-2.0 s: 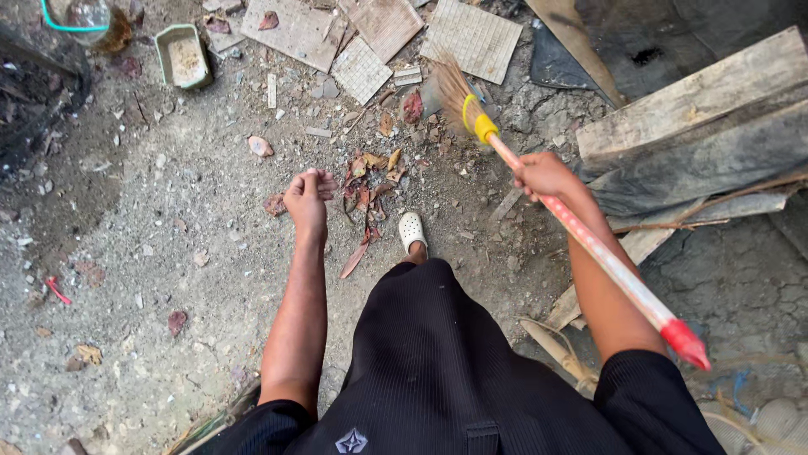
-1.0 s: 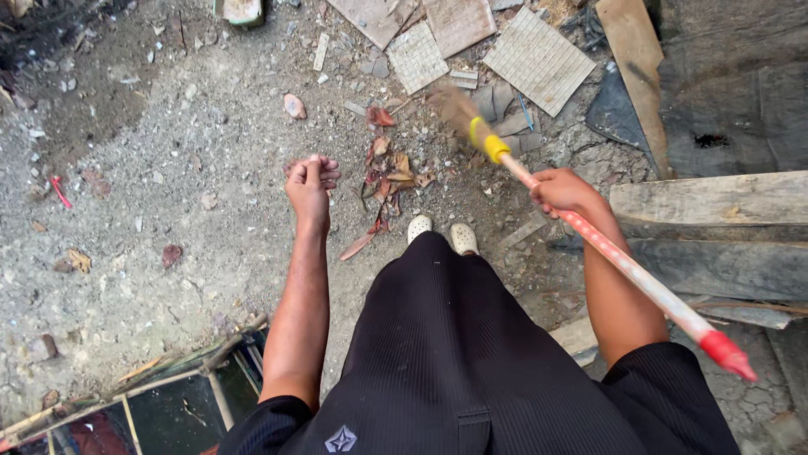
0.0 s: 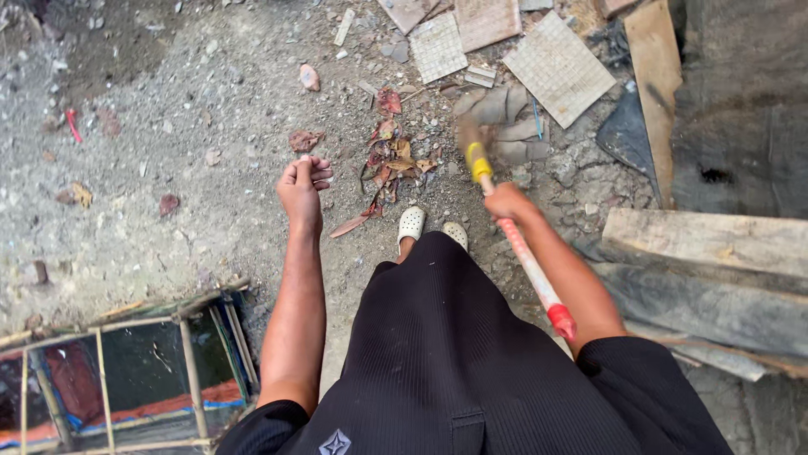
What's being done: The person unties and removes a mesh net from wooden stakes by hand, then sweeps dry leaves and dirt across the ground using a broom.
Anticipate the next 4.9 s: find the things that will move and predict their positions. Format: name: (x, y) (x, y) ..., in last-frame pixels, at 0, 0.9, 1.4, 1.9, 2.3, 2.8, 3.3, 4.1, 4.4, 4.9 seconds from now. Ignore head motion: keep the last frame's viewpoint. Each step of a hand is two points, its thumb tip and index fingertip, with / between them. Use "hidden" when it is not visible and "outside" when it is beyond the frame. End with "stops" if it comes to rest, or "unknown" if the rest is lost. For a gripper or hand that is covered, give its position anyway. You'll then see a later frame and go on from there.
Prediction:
broom with yellow collar and red-tipped handle: (494, 197) (447, 180) (483, 141) (413, 177) (430, 134) (379, 165) (440, 160) (417, 247) (378, 255) (478, 257)
pile of dry leaves: (393, 159) (393, 159) (393, 159) (295, 134) (268, 128) (288, 157) (295, 165) (295, 165) (291, 189) (303, 158)
long narrow pinkish leaf: (348, 226) (348, 226) (348, 226) (348, 226) (348, 226) (348, 226) (348, 226) (348, 226) (334, 269) (332, 270)
left hand: (304, 158)/(316, 162) (278, 208)/(292, 207) (279, 212)/(291, 211) (266, 199)/(278, 200) (241, 198)/(254, 198) (245, 203)/(258, 201) (281, 226)/(293, 222) (269, 307)/(282, 299) (249, 341)/(261, 334) (254, 344)/(265, 337)
right hand: (489, 201)/(492, 204) (439, 183)/(441, 184) (484, 152)/(481, 147) (413, 181)/(417, 184) (428, 144)/(426, 137) (375, 172)/(380, 176) (435, 161)/(437, 169) (407, 248)/(411, 255) (379, 258)/(373, 261) (465, 257)/(464, 261)

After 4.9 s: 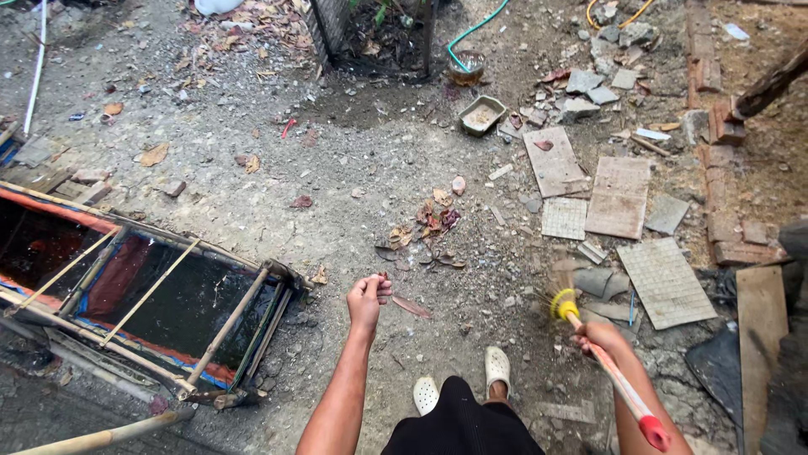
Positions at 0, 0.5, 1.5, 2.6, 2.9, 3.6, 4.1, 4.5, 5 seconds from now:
broom with yellow collar and red-tipped handle: (583, 332) (509, 327) (491, 327) (416, 364) (399, 420) (378, 405) (426, 324) (428, 311) (432, 232)
long narrow pinkish leaf: (410, 306) (410, 306) (410, 306) (362, 194) (378, 174) stops
left hand: (375, 276)/(383, 279) (373, 272)/(382, 276) (320, 348)/(329, 344) outside/(255, 451) outside outside (235, 435)/(247, 425) (275, 319)/(288, 316) (296, 257)/(307, 257)
right hand: (571, 327)/(567, 331) (506, 325)/(506, 333) (498, 330)/(488, 333) (420, 368)/(411, 365) (403, 422)/(404, 433) (382, 413)/(384, 416) (426, 330)/(433, 334) (431, 312)/(433, 316) (431, 233)/(434, 239)

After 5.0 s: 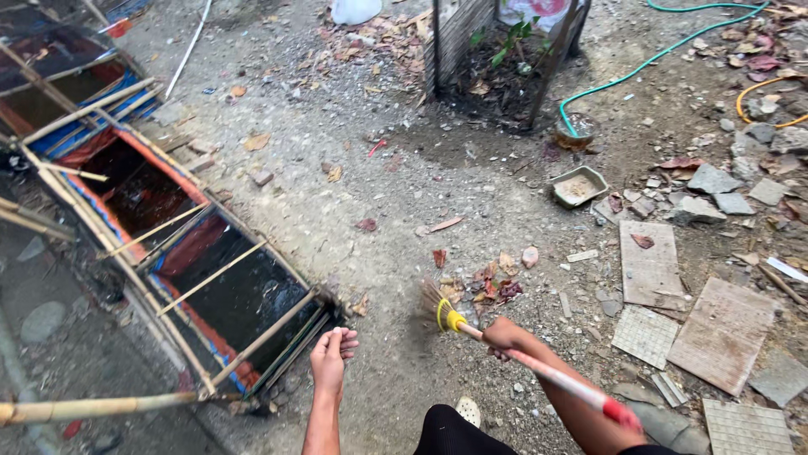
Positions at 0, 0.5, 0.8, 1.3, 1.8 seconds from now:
broom with yellow collar and red-tipped handle: (485, 337) (554, 341) (612, 399) (478, 346) (496, 338)
pile of dry leaves: (489, 284) (488, 286) (481, 272) (481, 272) (466, 241)
left hand: (336, 330)/(348, 331) (389, 263)/(398, 268) (406, 240)/(413, 247) (381, 199)/(388, 208) (399, 191)/(405, 198)
right hand: (483, 338)/(485, 346) (558, 330)/(548, 336) (595, 386)/(595, 406) (467, 348)/(469, 351) (486, 342)/(487, 338)

